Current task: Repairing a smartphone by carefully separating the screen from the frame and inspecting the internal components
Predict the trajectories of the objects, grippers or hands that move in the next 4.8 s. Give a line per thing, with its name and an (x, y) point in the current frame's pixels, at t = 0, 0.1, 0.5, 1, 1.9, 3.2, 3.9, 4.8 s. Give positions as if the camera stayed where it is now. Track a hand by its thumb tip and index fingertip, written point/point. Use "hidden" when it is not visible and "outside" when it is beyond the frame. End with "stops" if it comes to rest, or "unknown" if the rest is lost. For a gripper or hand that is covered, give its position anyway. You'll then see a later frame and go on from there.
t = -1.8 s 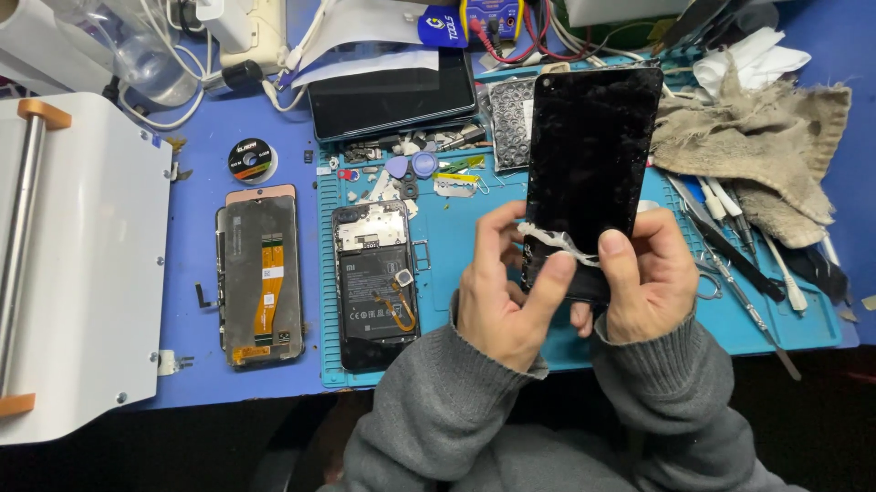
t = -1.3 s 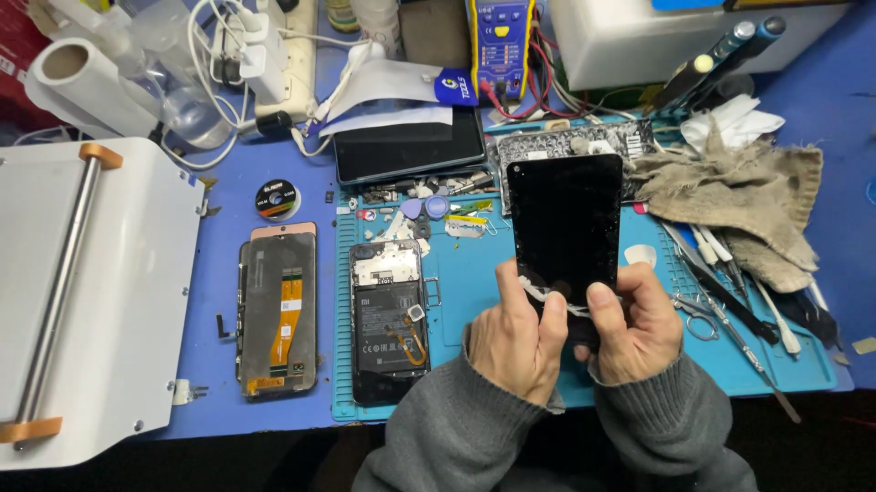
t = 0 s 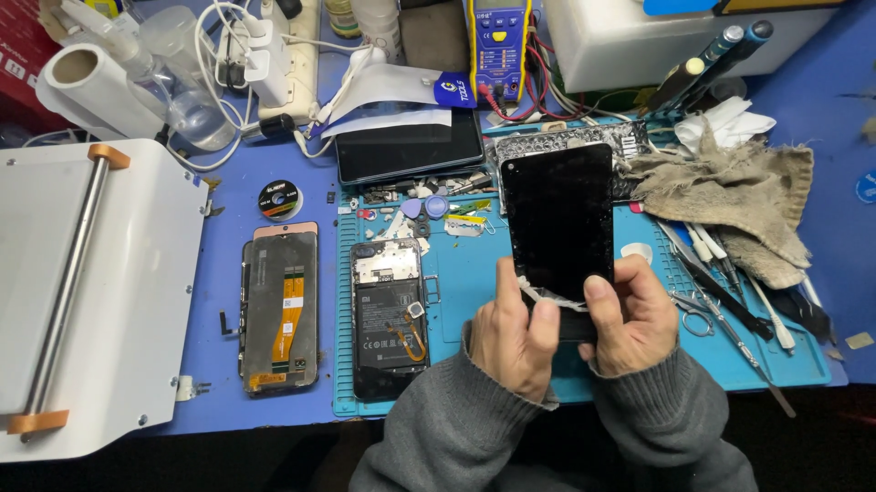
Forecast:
black smartphone screen with white adhesive: (563, 242) (562, 243) (561, 242) (557, 237) (560, 236) (613, 240) (614, 242) (610, 255)
left hand: (549, 300)/(535, 283) (570, 293)/(529, 267) (536, 312)/(531, 273) (545, 321)/(516, 256) (555, 289)/(534, 250) (563, 293)/(560, 268) (546, 309)/(555, 279) (562, 289)/(533, 332)
right hand: (593, 277)/(595, 288) (595, 278)/(596, 288) (595, 273)/(593, 283) (598, 268)/(586, 280) (598, 272)/(591, 282) (598, 263)/(605, 267) (596, 256)/(608, 273) (590, 268)/(604, 284)

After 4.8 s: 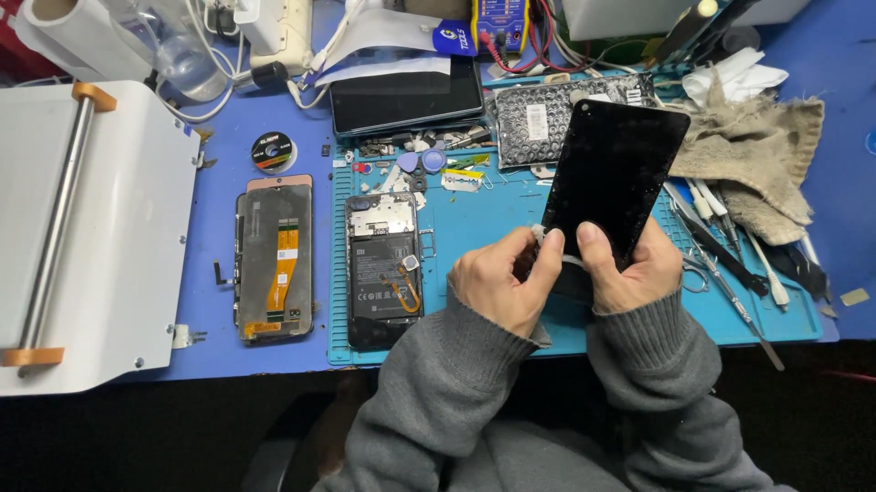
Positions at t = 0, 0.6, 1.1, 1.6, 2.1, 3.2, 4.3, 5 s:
black smartphone screen with white adhesive: (609, 200) (602, 197) (610, 189) (610, 191) (605, 195) (614, 189) (580, 205) (606, 194)
left hand: (558, 230)/(528, 277) (548, 234)/(540, 259) (557, 231)/(544, 258) (530, 245)/(559, 232) (537, 233)/(540, 254) (545, 227)/(558, 244) (525, 208)/(526, 262) (569, 237)/(548, 251)

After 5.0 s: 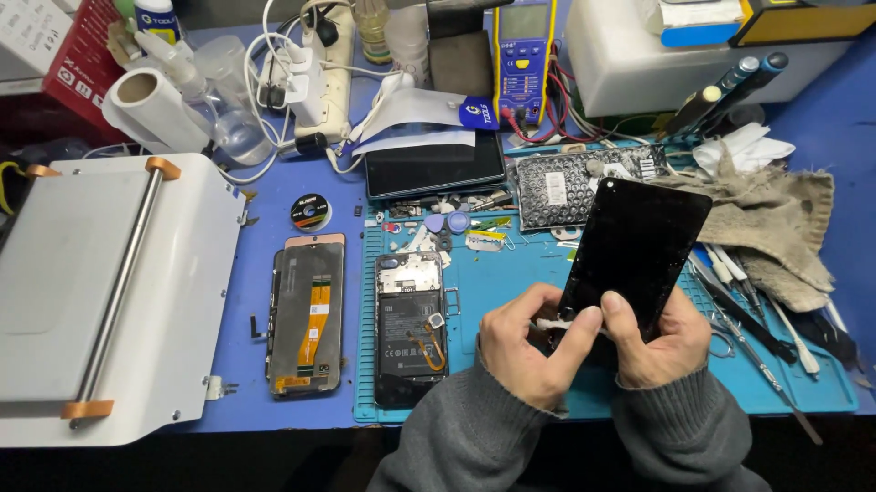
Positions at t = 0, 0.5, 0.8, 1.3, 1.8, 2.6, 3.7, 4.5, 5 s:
left hand: (594, 312)/(573, 323) (558, 307)/(579, 302) (586, 309)/(565, 336) (568, 315)/(575, 327) (573, 311)/(585, 316) (541, 313)/(571, 302) (578, 318)/(587, 310) (584, 311)/(588, 303) (598, 316)/(572, 314)
right hand: (614, 296)/(622, 296) (613, 296)/(619, 295) (623, 299)/(634, 275) (617, 298)/(624, 280) (618, 282)/(630, 287) (622, 287)/(622, 291) (617, 284)/(623, 278) (616, 273)/(621, 274) (610, 287)/(615, 277)

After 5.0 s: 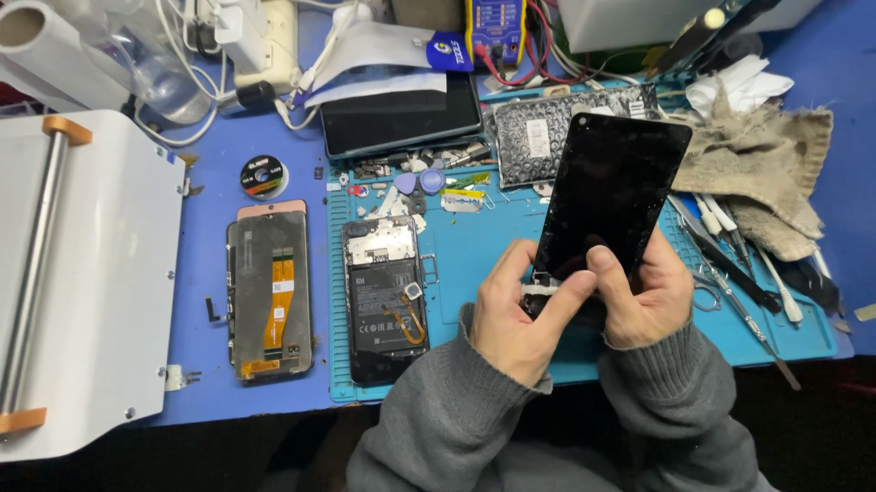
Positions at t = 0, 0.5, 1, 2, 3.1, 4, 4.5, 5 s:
black smartphone screen with white adhesive: (604, 216) (561, 213) (557, 214) (607, 207) (594, 217) (601, 213) (621, 209) (623, 203)
left hand: (590, 279)/(561, 277) (553, 259)/(541, 268) (566, 279)/(562, 234) (584, 274)/(564, 264) (553, 281)/(544, 241) (547, 314)/(575, 252) (566, 263)/(561, 269) (544, 284)/(562, 251)
right hand: (600, 244)/(606, 233) (586, 257)/(585, 270) (594, 247)/(595, 259) (622, 230)/(608, 251) (611, 232)/(603, 251) (613, 242)/(604, 242) (619, 229)/(614, 237) (623, 230)/(620, 234)

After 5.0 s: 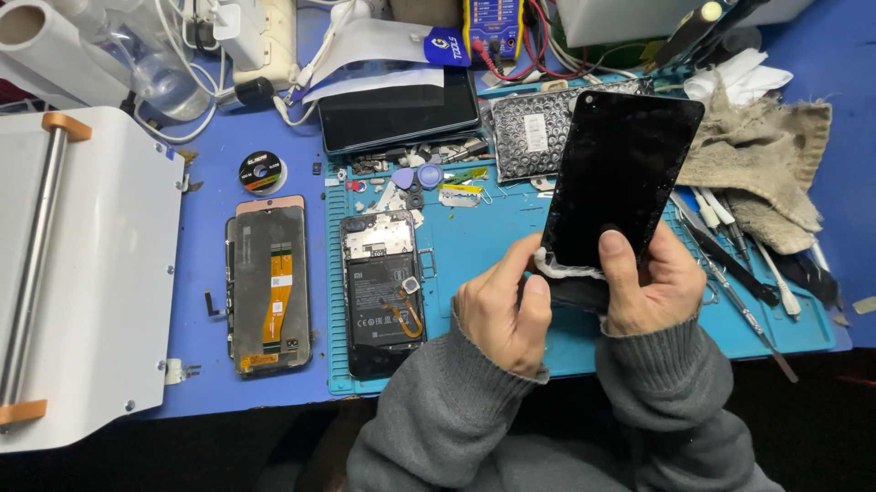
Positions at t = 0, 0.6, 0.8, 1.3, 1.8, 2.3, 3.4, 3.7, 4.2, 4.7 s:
black smartphone screen with white adhesive: (613, 197) (612, 198) (607, 200) (594, 209) (604, 205) (607, 208) (610, 200) (619, 195) (612, 200) (611, 199)
left hand: (534, 277)/(553, 244) (522, 276)/(556, 243) (559, 266)/(548, 263) (522, 270)/(550, 262) (549, 255)/(548, 269) (564, 264)/(548, 275) (548, 253)/(558, 263) (510, 262)/(556, 242) (552, 261)/(557, 269) (548, 265)/(562, 245)
right hand: (615, 224)/(612, 228) (614, 222)/(612, 232) (609, 228)/(609, 236) (602, 241)/(603, 227) (610, 237)/(609, 238) (609, 232)/(610, 252) (623, 230)/(626, 250) (628, 220)/(627, 237) (618, 233)/(626, 255) (618, 226)/(621, 244)

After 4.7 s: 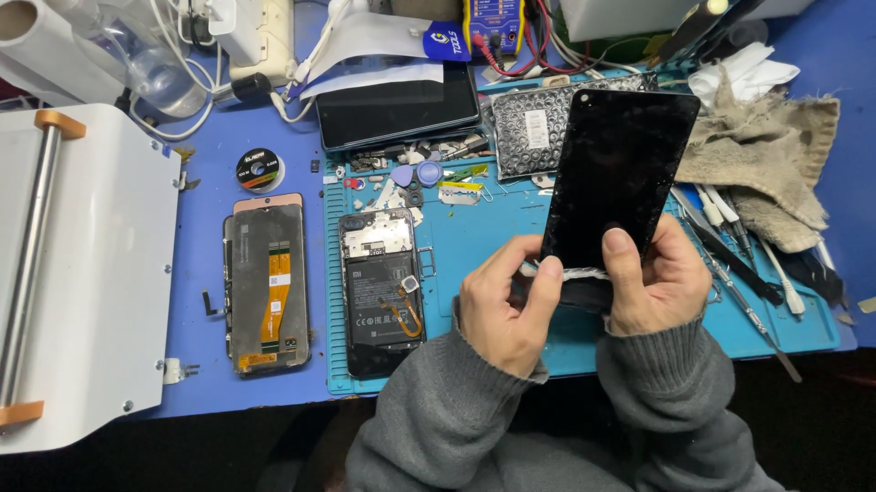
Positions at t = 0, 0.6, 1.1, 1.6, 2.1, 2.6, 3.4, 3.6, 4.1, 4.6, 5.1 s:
black smartphone screen with white adhesive: (615, 195) (620, 196) (617, 195) (637, 185) (519, 184) (574, 200) (543, 199) (538, 198) (540, 195) (539, 198) (535, 200)
left hand: (551, 263)/(565, 242) (556, 260)/(564, 260) (528, 281)/(569, 243) (558, 295)/(574, 260) (517, 253)/(521, 237) (571, 282)/(551, 267) (551, 265)/(541, 232) (550, 266)/(533, 215) (551, 267)/(533, 211) (547, 267)/(520, 207) (550, 266)/(516, 200)
right hand: (621, 223)/(624, 241) (624, 224)/(627, 243) (623, 228)/(627, 246) (665, 211)/(642, 226) (612, 244)/(569, 256) (612, 242)/(588, 275) (585, 244)/(553, 242) (603, 247)/(559, 237) (582, 254)/(559, 241) (579, 253)/(554, 234) (583, 245)/(559, 219)

